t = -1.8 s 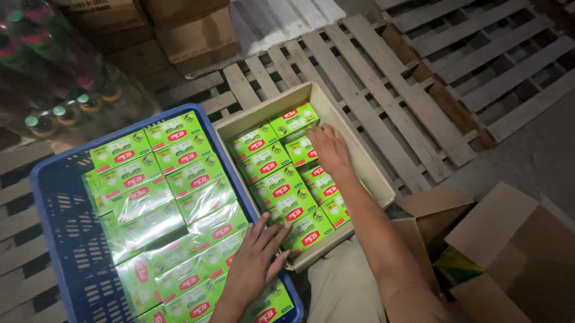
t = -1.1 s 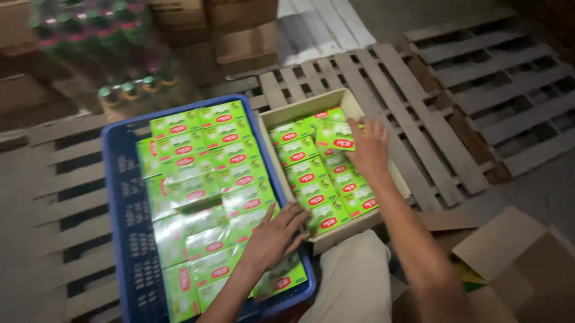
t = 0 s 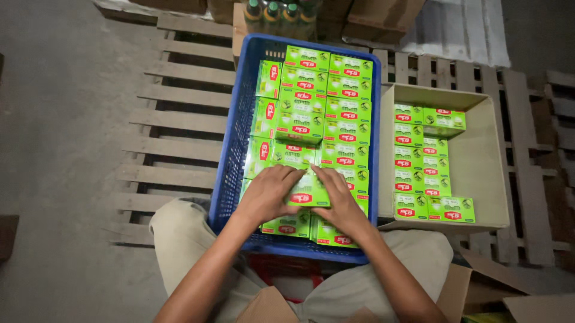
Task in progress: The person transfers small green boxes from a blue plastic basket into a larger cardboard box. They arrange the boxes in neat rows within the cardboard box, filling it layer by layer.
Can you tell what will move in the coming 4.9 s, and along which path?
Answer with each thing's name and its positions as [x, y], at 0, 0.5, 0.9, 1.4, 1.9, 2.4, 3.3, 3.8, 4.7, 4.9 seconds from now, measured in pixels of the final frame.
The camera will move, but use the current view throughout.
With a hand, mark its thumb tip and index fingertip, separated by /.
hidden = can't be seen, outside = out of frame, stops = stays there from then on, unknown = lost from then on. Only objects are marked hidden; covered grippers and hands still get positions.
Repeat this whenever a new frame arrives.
small green tea box: [304, 188] [297, 150] [301, 148] [300, 146] [301, 147] [296, 145] stops
small green tea box: [444, 118] [444, 118] [444, 118] [444, 118] [444, 118] [444, 118] [444, 118] [436, 119] [445, 121] [460, 122]
left hand: [299, 210]/[303, 173] [288, 167]/[296, 134] [298, 161]/[304, 131] [313, 161]/[306, 127] [307, 140]/[281, 113] [347, 160]/[334, 136] [397, 194]/[409, 182] [390, 196]/[405, 183] [388, 198]/[401, 180] [390, 197]/[404, 176]
right hand: [314, 211]/[311, 164] [341, 184]/[349, 160] [355, 176]/[362, 156] [356, 174]/[364, 156] [358, 176]/[367, 156] [364, 181]/[375, 161] [450, 160]/[459, 147] [440, 136]/[451, 111] [468, 140]/[471, 111] [485, 134]/[487, 115]

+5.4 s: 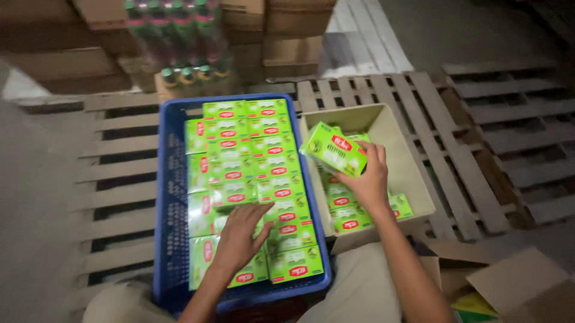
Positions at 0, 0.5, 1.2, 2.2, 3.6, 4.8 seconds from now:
small green tea box: [336, 151] [258, 219] [229, 227] [239, 216] [232, 218] [232, 218]
small green tea box: [398, 207] [398, 207] [398, 207] [398, 207] [389, 210] [382, 199]
left hand: [272, 224]/[272, 204] [237, 254]/[225, 208] [221, 247]/[216, 214] [229, 227]/[236, 199] [316, 227]/[320, 204] [361, 255]/[364, 225]
right hand: [337, 174]/[356, 146] [279, 239]/[273, 199] [273, 230]/[280, 202] [288, 222]/[290, 206] [391, 209]/[387, 189] [393, 195]/[384, 183]

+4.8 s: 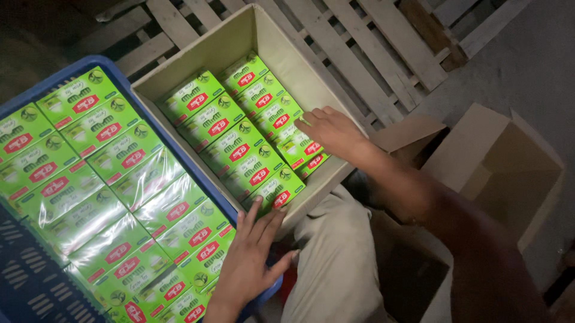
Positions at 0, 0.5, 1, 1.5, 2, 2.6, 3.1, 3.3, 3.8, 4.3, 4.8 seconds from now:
small green tea box: [304, 144] [301, 142] [259, 171] outside outside outside [150, 313] [150, 313] [147, 321] [148, 312] [148, 316]
left hand: [296, 252]/[285, 213] [293, 265]/[279, 223] outside/[199, 292] outside outside outside/[123, 314] outside/[128, 303] [176, 322]/[130, 300] [165, 311]/[144, 286] [170, 303]/[148, 279] [237, 266]/[225, 239]
right hand: [314, 131]/[297, 123] [324, 148]/[305, 126] [292, 191]/[268, 137] outside/[156, 310] outside [208, 297]/[198, 267] [205, 297]/[193, 270] [205, 295]/[191, 271] [213, 293]/[197, 274] [206, 309]/[188, 297] [289, 189]/[285, 166]

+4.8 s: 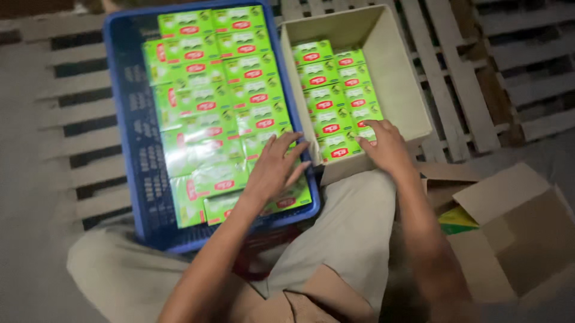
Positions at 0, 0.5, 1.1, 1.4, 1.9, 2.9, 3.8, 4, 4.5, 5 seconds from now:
small green tea box: [324, 98] [324, 98] [324, 98] [323, 102] [343, 94] [231, 180] [231, 208] stops
left hand: [309, 166]/[309, 144] [315, 161]/[325, 142] [320, 163]/[326, 144] [321, 165]/[325, 146] [301, 185]/[307, 157] [226, 210]/[208, 169] [225, 227]/[226, 196] [224, 226]/[226, 195] [228, 216]/[226, 197] [224, 217]/[221, 195]
right hand: [360, 141]/[363, 124] [338, 86]/[351, 96] [343, 82]/[345, 85] [336, 88]/[342, 81] [372, 86]/[373, 77] [260, 154]/[251, 147] [284, 150]/[283, 140] [283, 151]/[282, 141] [289, 147]/[287, 139] [290, 145]/[288, 138]

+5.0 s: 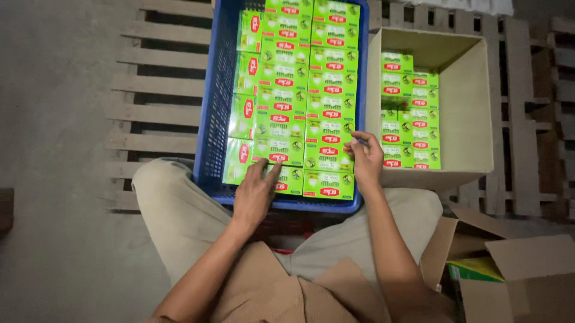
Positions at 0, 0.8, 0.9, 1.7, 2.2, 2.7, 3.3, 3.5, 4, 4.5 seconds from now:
left hand: [273, 186]/[278, 164] [286, 199]/[284, 164] [289, 188]/[273, 152] [291, 157]/[253, 131] [288, 140]/[256, 119] [291, 131]/[267, 109] [402, 168]/[399, 150] [399, 167]/[401, 143] [398, 167]/[402, 142] [385, 167]/[394, 137]
right hand: [354, 140]/[354, 133] [350, 144]/[351, 136] [351, 145]/[351, 137] [340, 149]/[339, 140] [338, 150]/[337, 141] [361, 143]/[361, 133] [409, 105]/[413, 98] [415, 81]/[424, 84] [410, 81]/[417, 85] [418, 97]/[428, 91]

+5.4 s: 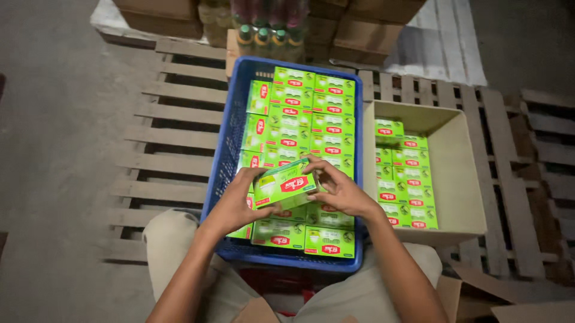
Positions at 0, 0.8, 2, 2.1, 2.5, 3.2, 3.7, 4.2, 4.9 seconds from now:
small green tea box: [286, 185] [249, 91] [259, 88] stops
left hand: [274, 214]/[266, 171] [258, 109]/[243, 85] [254, 110]/[257, 84] [259, 112]/[259, 84] [255, 111]/[261, 84] [252, 116]/[260, 78] [314, 124]/[313, 103] [388, 216]/[387, 200] [387, 219]/[384, 204]
right hand: [309, 198]/[304, 170] [322, 188]/[321, 182] [329, 187]/[331, 181] [329, 188]/[330, 182] [330, 188]/[327, 185] [329, 191]/[325, 183] [397, 166]/[396, 162] [415, 188]/[419, 189] [407, 174]/[406, 172]

